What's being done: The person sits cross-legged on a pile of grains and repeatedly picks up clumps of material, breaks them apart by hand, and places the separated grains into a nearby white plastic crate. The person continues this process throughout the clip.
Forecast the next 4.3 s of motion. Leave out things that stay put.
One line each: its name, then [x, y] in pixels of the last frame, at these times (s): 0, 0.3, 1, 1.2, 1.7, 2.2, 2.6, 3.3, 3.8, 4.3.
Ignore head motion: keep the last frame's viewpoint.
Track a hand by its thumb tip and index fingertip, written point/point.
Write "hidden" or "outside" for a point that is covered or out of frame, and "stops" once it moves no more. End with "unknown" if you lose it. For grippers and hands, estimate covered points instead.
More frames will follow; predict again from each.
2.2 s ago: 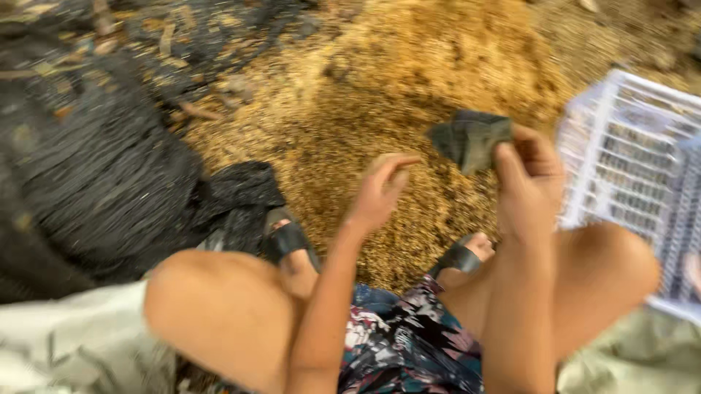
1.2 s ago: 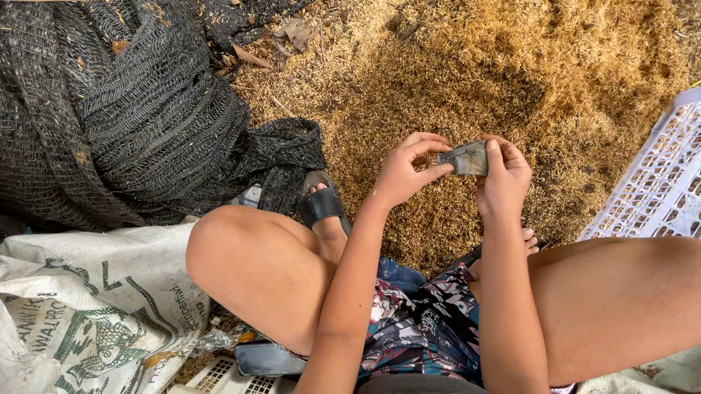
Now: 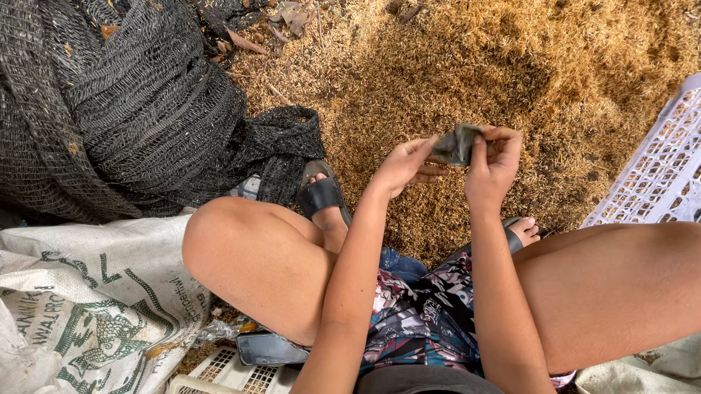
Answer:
small dark seedling bag: [458, 146] [456, 140] [443, 131] [455, 134] [460, 132] [459, 139] [474, 165] [536, 175] [563, 164] [570, 176]
left hand: [436, 139]/[442, 142] [433, 143]/[440, 136] [416, 116]/[409, 106] [429, 119]/[424, 107] [431, 119]/[425, 114] [453, 142]/[433, 124] [462, 155]/[458, 144] [525, 182]/[521, 160] [547, 177]/[552, 151] [565, 182]/[571, 156]
right hand: [480, 137]/[486, 138] [474, 138]/[473, 126] [471, 146]/[468, 140] [470, 145]/[458, 135] [487, 136]/[506, 117] [480, 133]/[485, 121] [475, 187]/[478, 175] [553, 162]/[548, 156] [579, 156]/[569, 147] [579, 185]/[573, 171]

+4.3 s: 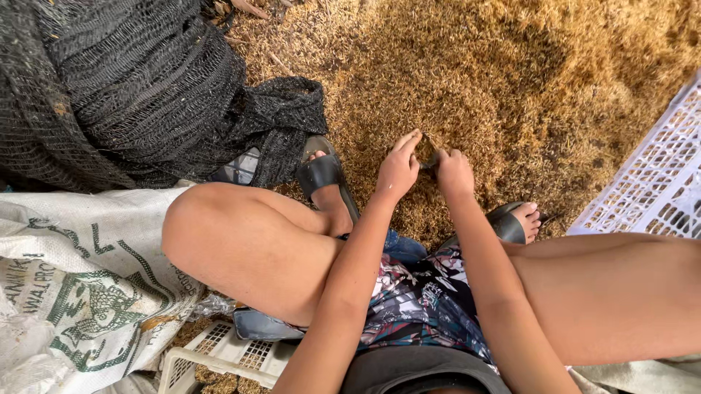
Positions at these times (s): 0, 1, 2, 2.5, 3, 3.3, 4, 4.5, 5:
left hand: [411, 157]/[418, 132] [425, 161]/[428, 133] [414, 152]/[423, 138] [429, 154]/[429, 146] [417, 149]/[407, 147] [412, 151]/[402, 154] [417, 138]/[413, 140] [366, 107]/[363, 103] [418, 150]/[408, 154]
right hand: [442, 164]/[439, 150] [433, 155]/[428, 154] [463, 152]/[469, 147] [450, 159]/[454, 152] [424, 169]/[423, 153] [426, 174]/[428, 153] [437, 166]/[428, 157] [450, 180]/[451, 172] [441, 163]/[433, 145]

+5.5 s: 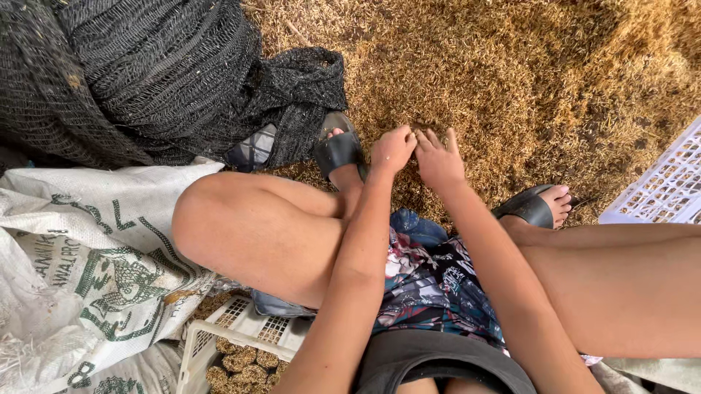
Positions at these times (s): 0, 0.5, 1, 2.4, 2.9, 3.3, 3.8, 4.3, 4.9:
small dark seedling bag: [422, 142] [428, 133] [425, 131] [402, 143] [405, 150] [402, 152] [397, 151] [405, 149] [406, 156]
left hand: [412, 132]/[407, 136] [415, 119]/[414, 111] [440, 118]/[443, 111] [371, 104]/[366, 101] [403, 142]/[389, 145] [394, 141]/[388, 144] [377, 136]/[377, 137] [386, 147]/[384, 158] [395, 166]/[391, 171]
right hand: [429, 156]/[417, 138] [436, 144]/[441, 128] [412, 167]/[431, 130] [415, 162]/[420, 147] [400, 180]/[406, 149] [388, 178]/[396, 149] [402, 145]/[404, 138] [415, 172]/[406, 151] [402, 190]/[397, 166]

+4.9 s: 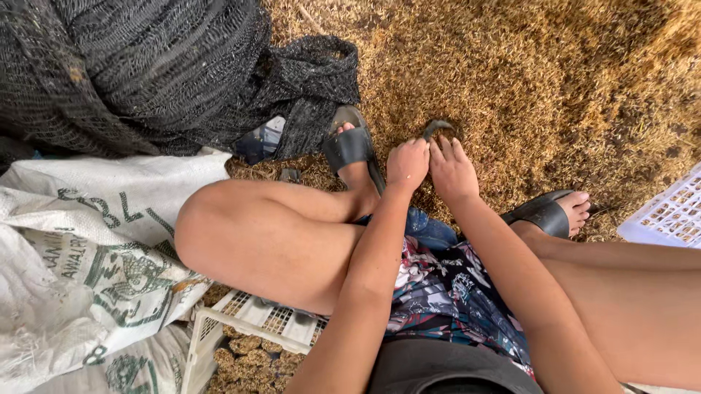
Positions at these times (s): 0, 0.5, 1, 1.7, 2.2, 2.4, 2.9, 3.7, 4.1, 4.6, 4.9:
small dark seedling bag: [438, 135] [441, 141] [439, 133] [441, 143] [441, 142] [443, 140] [445, 139] [458, 134] [446, 141] [451, 134] [443, 132]
lavender-white plastic crate: [673, 217] [673, 217] [673, 217] [673, 217] [673, 217] [673, 217] [673, 217] [673, 217] [673, 217] [673, 217] outside
left hand: [429, 145]/[423, 150] [446, 117]/[443, 118] [425, 108]/[419, 116] [435, 124]/[438, 119] [430, 125]/[425, 119] [434, 126]/[428, 119] [433, 132]/[422, 132] [444, 124]/[431, 117] [436, 127]/[428, 130] [446, 109]/[439, 104] [438, 111]/[434, 103]
right hand: [435, 171]/[430, 145] [430, 166]/[447, 148] [426, 169]/[433, 138] [423, 163]/[434, 131] [442, 171]/[460, 142] [461, 157]/[462, 143] [448, 152]/[455, 124] [457, 153]/[473, 143] [441, 146]/[444, 141] outside outside

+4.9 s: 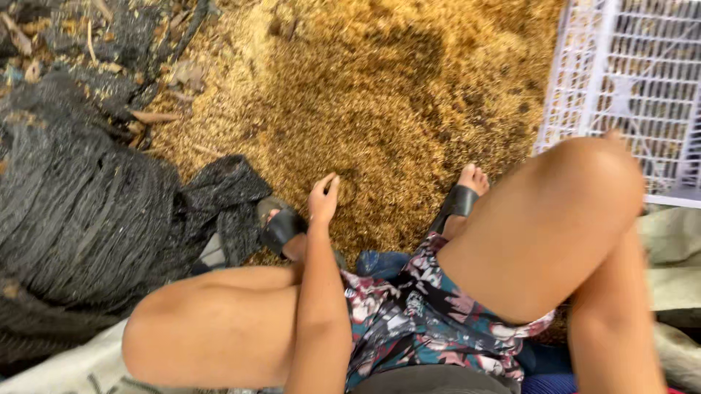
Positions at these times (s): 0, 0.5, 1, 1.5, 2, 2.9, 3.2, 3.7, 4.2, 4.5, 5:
small dark seedling bag: [343, 192] [341, 189] [393, 154] [530, 119] [543, 208] [557, 237] stops
lavender-white plastic crate: [624, 93] [580, 98] [578, 99] [584, 165] stops
left hand: [337, 176]/[334, 170] [326, 179]/[329, 172] [374, 149]/[382, 138] [479, 116]/[479, 98] [334, 167]/[341, 162] [313, 192]/[317, 182] [311, 194]/[315, 186] [307, 201]/[311, 194] [256, 214]/[259, 203] [255, 211]/[257, 202] [270, 210]/[273, 201]
right hand: [604, 135]/[626, 96] [543, 199]/[546, 173] [519, 192]/[518, 169] [516, 114]/[515, 97] [516, 207]/[511, 190] unknown

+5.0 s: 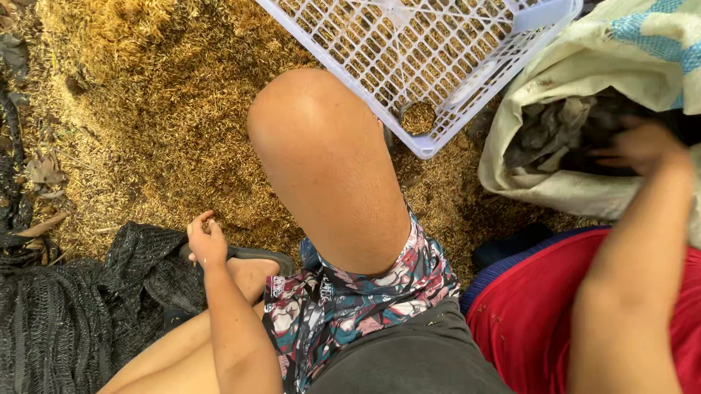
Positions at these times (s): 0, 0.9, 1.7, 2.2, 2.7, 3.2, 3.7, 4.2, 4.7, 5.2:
small dark seedling bag: hidden hidden hidden hidden hidden outside outside [297, 126] [298, 130] [312, 133]
pale woven sack with blue stripes: [602, 120] [602, 120] [637, 127] [622, 119] [653, 129] [691, 117] [691, 117] hidden hidden hidden
left hand: [212, 220]/[211, 211] [155, 247]/[155, 240] [195, 209]/[196, 201] [207, 210]/[208, 203] [205, 198]/[207, 189] [209, 187]/[211, 179] [224, 133]/[222, 119] [283, 146]/[297, 136] [293, 141]/[311, 144] [309, 140]/[324, 153]
right hand: [605, 147]/[596, 118] [611, 140]/[630, 116] [568, 137]/[623, 112] [499, 126]/[519, 113] [574, 155]/[642, 139] outside outside [299, 116]/[292, 107] [315, 133]/[280, 106] [322, 146]/[292, 127]

